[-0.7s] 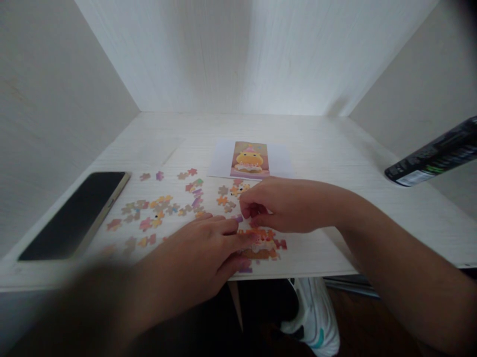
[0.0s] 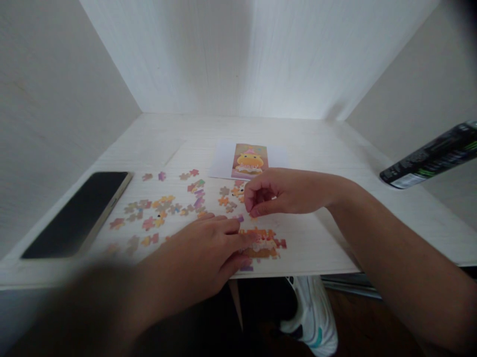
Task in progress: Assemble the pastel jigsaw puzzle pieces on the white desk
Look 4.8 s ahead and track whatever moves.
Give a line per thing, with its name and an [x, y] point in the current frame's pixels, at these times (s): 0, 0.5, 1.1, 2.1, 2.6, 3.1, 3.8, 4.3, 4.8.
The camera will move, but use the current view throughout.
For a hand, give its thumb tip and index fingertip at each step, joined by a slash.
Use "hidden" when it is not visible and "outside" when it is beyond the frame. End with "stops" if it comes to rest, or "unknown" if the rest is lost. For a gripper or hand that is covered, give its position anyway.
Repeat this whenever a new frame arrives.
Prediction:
yellow-orange puzzle piece: [252, 216] [254, 221] [257, 226] [255, 228] [256, 227] [254, 227] [256, 224] stops
left hand: [249, 258]/[260, 249] [249, 258]/[260, 248] [248, 256]/[260, 246] [250, 257]/[261, 247] [249, 257]/[258, 249] [249, 255]/[263, 247] [250, 257]/[258, 249] [248, 252]/[254, 245] [250, 246]/[250, 235]
right hand: [255, 217]/[254, 217] [262, 221]/[255, 225] [259, 222]/[256, 225] [258, 225]/[257, 223] [258, 227]/[259, 221] [253, 224]/[258, 220] [254, 222]/[267, 215] [258, 226]/[265, 217] [261, 224]/[266, 214]

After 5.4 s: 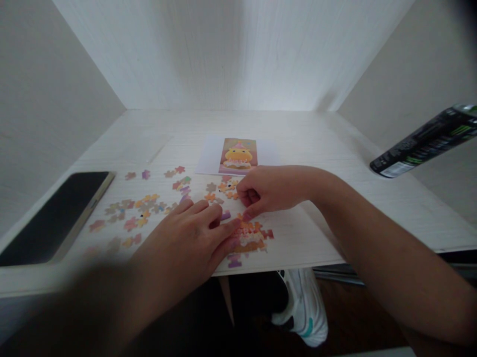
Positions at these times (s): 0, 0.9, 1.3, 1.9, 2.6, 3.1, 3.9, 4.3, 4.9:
yellow-orange puzzle piece: [243, 219] [239, 219] [238, 222] [258, 211] [258, 211] hidden hidden hidden hidden
orange puzzle piece: hidden hidden hidden [233, 195] [228, 199] [234, 216] [235, 221] stops
left hand: [234, 235]/[235, 232] [245, 271]/[245, 241] [240, 275]/[244, 240] [238, 255]/[242, 248] [182, 203]/[185, 199] [198, 238]/[207, 238] [233, 267]/[243, 243] [234, 268]/[240, 247] [232, 269]/[244, 241]
right hand: [247, 219]/[253, 209] [248, 217]/[247, 218] [246, 218]/[245, 217] [260, 209]/[262, 205] [240, 199]/[231, 198] [240, 215]/[240, 219] [243, 219]/[244, 221] [245, 220]/[241, 221] [238, 218]/[255, 210]

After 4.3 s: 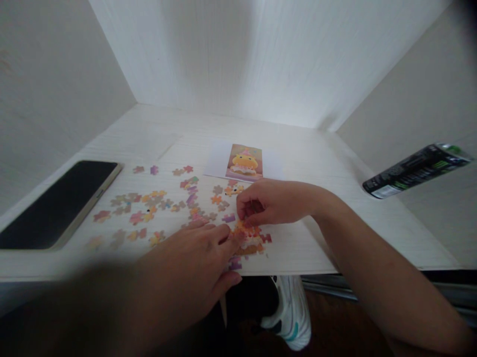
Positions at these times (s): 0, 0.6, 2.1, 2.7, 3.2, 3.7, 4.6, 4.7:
yellow-orange puzzle piece: hidden hidden [252, 219] [238, 216] stops
purple puzzle piece: [229, 218] [229, 218] [229, 218] [229, 218] [228, 218] [227, 218] [229, 209] [228, 206]
left hand: [236, 269]/[242, 250] [234, 270]/[246, 244] [224, 260]/[234, 252] [202, 249]/[210, 242] unknown
right hand: [249, 225]/[245, 225] [243, 222]/[259, 216] [256, 217]/[250, 219] [247, 214]/[241, 216] [230, 219]/[227, 220] [233, 215]/[228, 219] [233, 210]/[229, 200] [230, 210]/[232, 198]

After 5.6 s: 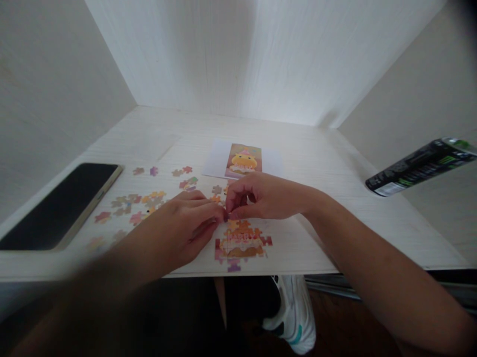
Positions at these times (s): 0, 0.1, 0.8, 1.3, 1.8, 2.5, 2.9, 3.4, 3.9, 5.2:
left hand: [217, 222]/[222, 228] [217, 221]/[223, 228] [222, 233]/[228, 241] [225, 237]/[235, 241] [228, 247]/[233, 247] [243, 270]/[238, 232] [258, 287]/[241, 232] [243, 293]/[237, 236] [166, 238]/[172, 197] [236, 256]/[229, 253]
right hand: [234, 218]/[232, 217] [233, 220]/[232, 219] [235, 217]/[229, 219] [238, 221]/[238, 216] [238, 220]/[240, 216] [240, 210]/[245, 210] [235, 172]/[234, 175] [224, 195]/[209, 196] [226, 195]/[223, 197] [239, 205]/[235, 203]

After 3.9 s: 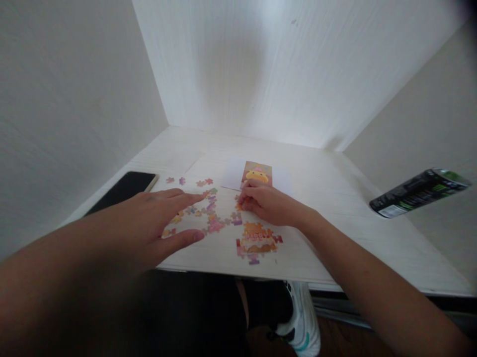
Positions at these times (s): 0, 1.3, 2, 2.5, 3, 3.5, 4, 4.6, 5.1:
left hand: [203, 233]/[203, 202] [254, 254]/[247, 252] [262, 243]/[258, 239] [261, 243]/[259, 239] [255, 235]/[256, 228] [231, 220]/[233, 224] [213, 208]/[218, 208] [182, 191]/[183, 189] [151, 205]/[160, 205]
right hand: [243, 204]/[240, 207] [254, 214]/[251, 212] [269, 223]/[268, 223] [267, 224]/[267, 225] [262, 219]/[270, 216] [260, 193]/[267, 195] [256, 207]/[254, 201] [259, 208]/[258, 203] [256, 196]/[255, 193]

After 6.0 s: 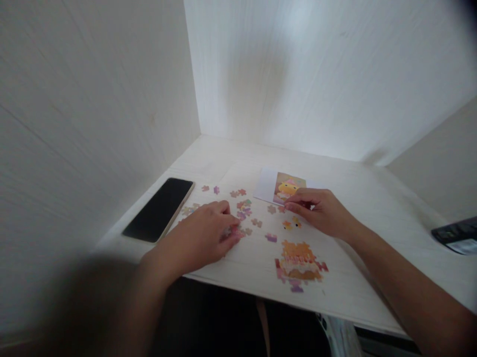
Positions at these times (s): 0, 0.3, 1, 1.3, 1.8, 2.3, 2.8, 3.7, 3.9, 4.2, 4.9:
left hand: [241, 233]/[240, 233] [245, 234]/[241, 224] [250, 237]/[247, 223] [264, 245]/[263, 233] [245, 232]/[246, 216] [198, 223]/[200, 215] [193, 217]/[200, 215] [200, 213]/[204, 208] [201, 214]/[204, 207] [198, 215]/[198, 205] [205, 228]/[210, 219]
right hand: [288, 205]/[285, 209] [292, 200]/[288, 203] [293, 199]/[290, 204] [293, 199]/[290, 204] [292, 202]/[290, 206] [286, 221]/[281, 216] [285, 217]/[282, 217] [290, 206]/[287, 207] [291, 205]/[287, 205] [310, 184]/[306, 182] [327, 174]/[326, 172]

